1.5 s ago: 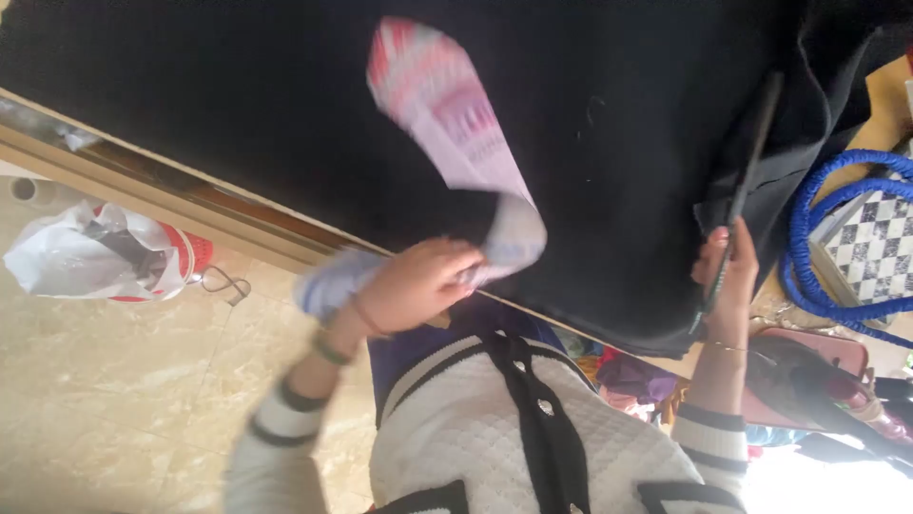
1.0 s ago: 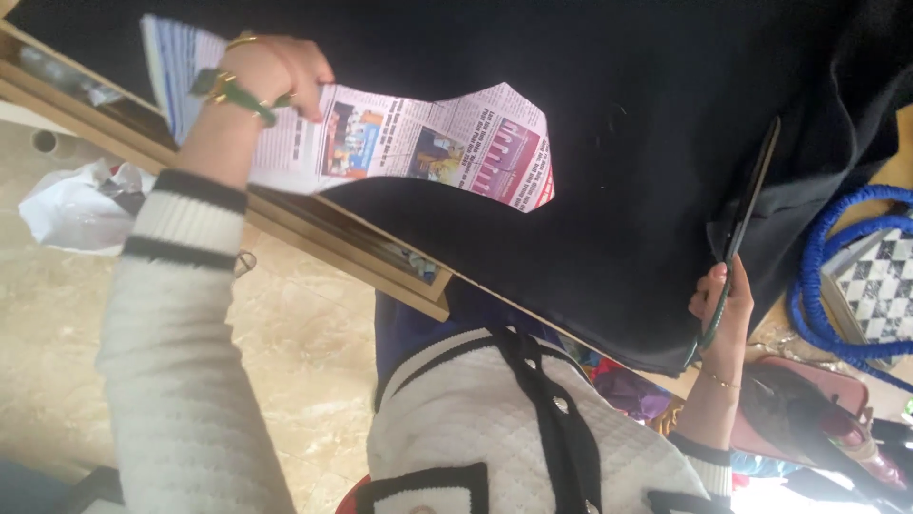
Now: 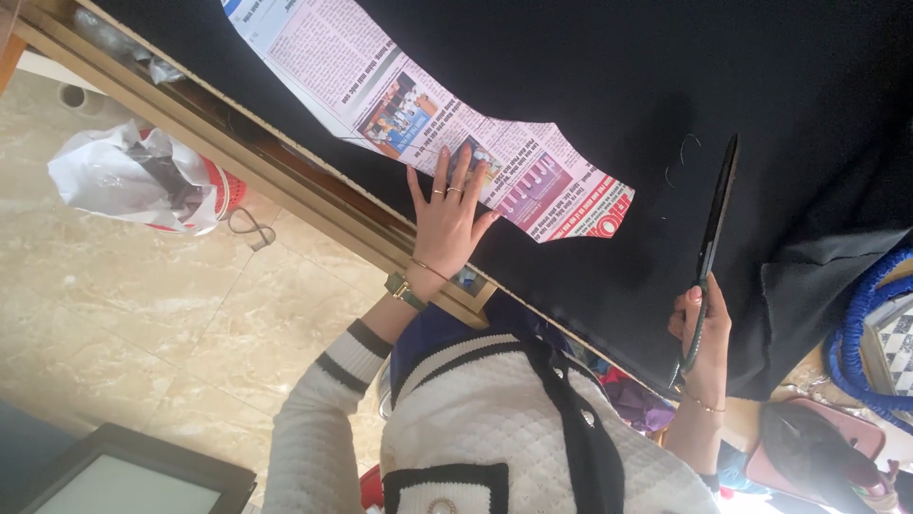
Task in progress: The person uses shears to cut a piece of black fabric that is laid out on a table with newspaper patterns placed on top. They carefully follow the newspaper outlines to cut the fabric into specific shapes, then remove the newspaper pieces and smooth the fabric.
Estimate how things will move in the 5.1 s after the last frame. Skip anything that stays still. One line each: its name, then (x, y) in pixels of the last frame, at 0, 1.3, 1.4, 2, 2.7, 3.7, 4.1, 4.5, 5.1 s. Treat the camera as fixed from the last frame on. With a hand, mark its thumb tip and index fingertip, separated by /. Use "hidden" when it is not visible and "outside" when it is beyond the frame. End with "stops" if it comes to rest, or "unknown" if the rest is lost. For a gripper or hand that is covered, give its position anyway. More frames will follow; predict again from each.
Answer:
large green-handled shears: (705, 267) outside outside (775, 250) (538, 234) (578, 295) (476, 311) (446, 338) (476, 366)
long curved newspaper pattern piece: (407, 117) (466, 158) (464, 157) (458, 152) (469, 157) (548, 161) (544, 155) (547, 165) (554, 196)
left hand: (497, 210)/(485, 163) (513, 226)/(484, 185) (493, 215)/(457, 175) (341, 110)/(333, 89) (313, 38)/outside (371, 124)/(341, 50) (406, 188)/(426, 153) (474, 234)/(515, 190) (492, 267)/(524, 224)
right hand: (693, 285)/(697, 272) outside outside (757, 272)/(753, 265) (524, 256)/(533, 241) (562, 313)/(570, 292) (476, 348)/(431, 315) (447, 393)/(414, 339) (467, 396)/(467, 360)

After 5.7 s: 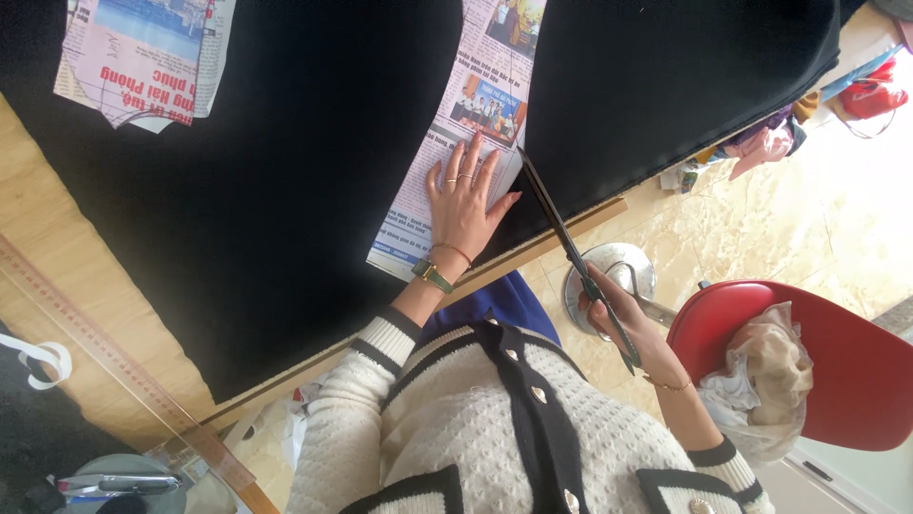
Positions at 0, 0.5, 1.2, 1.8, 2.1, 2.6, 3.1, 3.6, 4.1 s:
large green-handled shears: (578, 263) (567, 258) (562, 258) (560, 258) (558, 257) (549, 253) (538, 248) (530, 243) (524, 233)
left hand: (521, 193)/(499, 151) (518, 194)/(500, 154) (516, 193)/(499, 154) (514, 192)/(499, 155) (508, 189)/(500, 155) (506, 188)/(495, 153) (499, 186)/(489, 155) (493, 182)/(487, 167) (485, 180)/(480, 181)
right hand: (593, 302)/(579, 263) (583, 301)/(571, 264) (571, 303)/(570, 268) (571, 303)/(566, 267) (569, 301)/(565, 268) (553, 292)/(551, 262) (542, 283)/(540, 256) (529, 275)/(529, 250) (521, 263)/(523, 237)

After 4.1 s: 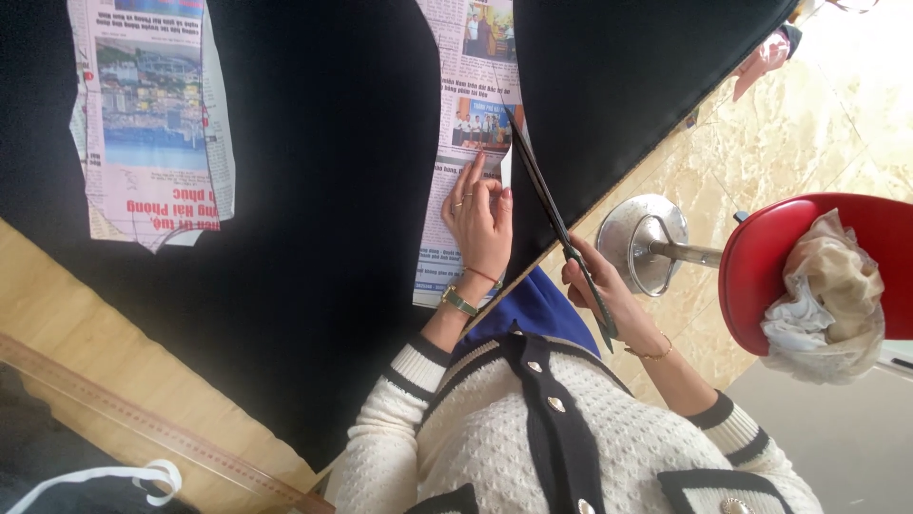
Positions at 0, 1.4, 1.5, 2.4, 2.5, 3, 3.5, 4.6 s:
large green-handled shears: (561, 231) (530, 186) (528, 181) (515, 155) (514, 155) (509, 143) (505, 128) (513, 132)
long curved newspaper pattern piece: (481, 124) (478, 118) (476, 118) (472, 116) (471, 116) (466, 109) (463, 108) (444, 109)
left hand: (508, 192)/(502, 194) (502, 189)/(497, 196) (500, 188)/(496, 196) (489, 187)/(488, 195) (485, 187)/(485, 195) (472, 179)/(479, 191) (464, 176)/(471, 187) (376, 152)/(352, 134)
right hand: (567, 262)/(559, 235) (539, 219)/(532, 197) (536, 211)/(530, 190) (520, 185)/(513, 169) (520, 184)/(514, 170) (514, 171)/(509, 155) (508, 150)/(507, 141) (523, 148)/(506, 140)

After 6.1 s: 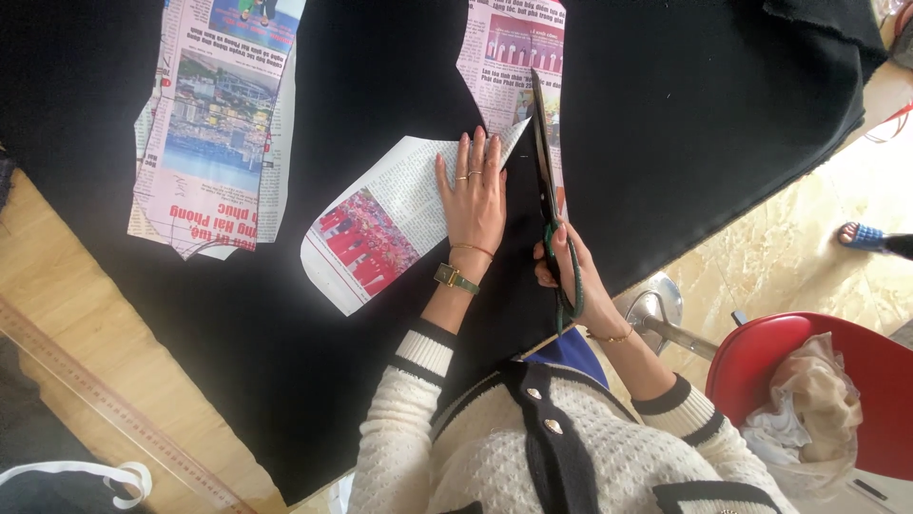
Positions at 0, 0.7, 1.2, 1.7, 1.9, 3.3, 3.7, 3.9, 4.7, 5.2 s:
large green-handled shears: (549, 203) (543, 194) (543, 192) (544, 193) (543, 192) (538, 180) (540, 170) (540, 170) (573, 195) (586, 178)
long curved newspaper pattern piece: (492, 151) (491, 151) (492, 150) (493, 148) (492, 149) (492, 146) (493, 143) (494, 143) (508, 173) (501, 171)
left hand: (504, 170)/(497, 136) (501, 164)/(496, 139) (498, 158)/(493, 138) (498, 159)/(493, 139) (498, 159)/(493, 138) (498, 159)/(494, 140) (499, 158)/(494, 141) (499, 157)/(495, 141) (504, 112)/(499, 85) (508, 93)/(489, 40)
right hand: (558, 229)/(547, 209) (554, 215)/(530, 209) (564, 201)/(517, 236) (556, 209)/(521, 223) (553, 218)/(536, 199) (552, 189)/(510, 221) (551, 176)/(514, 211) (554, 174)/(518, 213) (595, 205)/(559, 239) (615, 198)/(577, 205)

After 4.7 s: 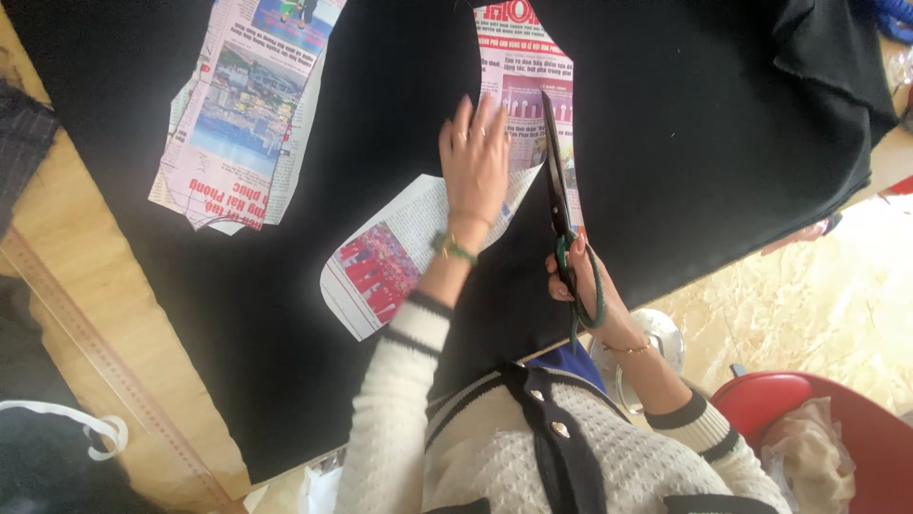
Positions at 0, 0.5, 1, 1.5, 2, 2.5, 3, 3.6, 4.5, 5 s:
large green-handled shears: (561, 217) (577, 203) (584, 196) (591, 200) (604, 203) (606, 192) (602, 188) (605, 186) (623, 178) (631, 171)
left hand: (508, 133)/(506, 107) (515, 116)/(503, 65) stops
right hand: (580, 228)/(544, 258) (601, 224)/(567, 228) (609, 225)/(572, 222) (614, 217)/(591, 241) (629, 208)/(589, 207) (634, 209)/(595, 234) (640, 201)/(583, 207) (640, 206)/(591, 219) (652, 196)/(626, 211) (662, 187)/(621, 191)

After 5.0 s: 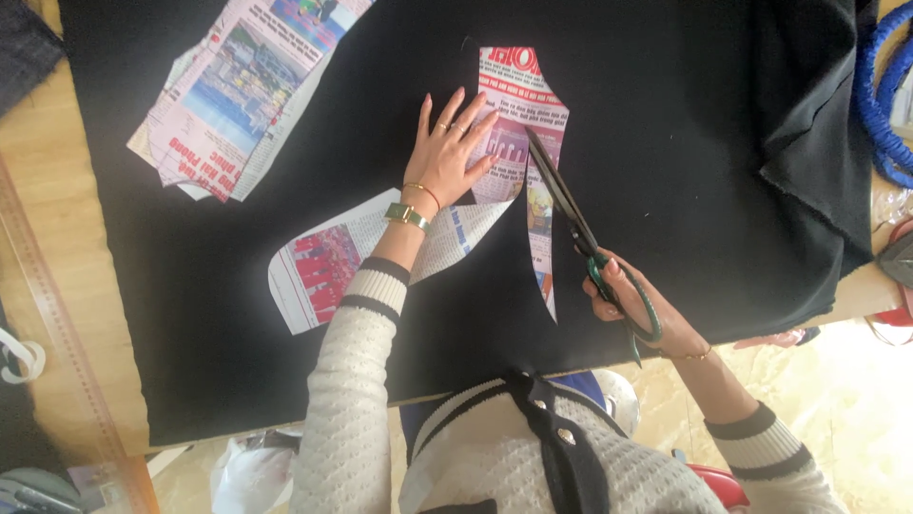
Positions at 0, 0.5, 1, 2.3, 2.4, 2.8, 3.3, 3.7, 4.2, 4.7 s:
large green-handled shears: (585, 240) (589, 232) (591, 225) (604, 230) (606, 228) (610, 219) (616, 214) (615, 203) (614, 197) (608, 198)
long curved newspaper pattern piece: (469, 218) (469, 222) (468, 223) (475, 245) stops
right hand: (606, 264)/(574, 256) (617, 253)/(576, 239) (620, 247)/(581, 240) (642, 253)/(609, 263) (643, 250)/(609, 256) (649, 239)/(608, 247) (649, 231)/(640, 260) (653, 218)/(603, 213) (651, 215)/(605, 196) (651, 211)/(637, 243)

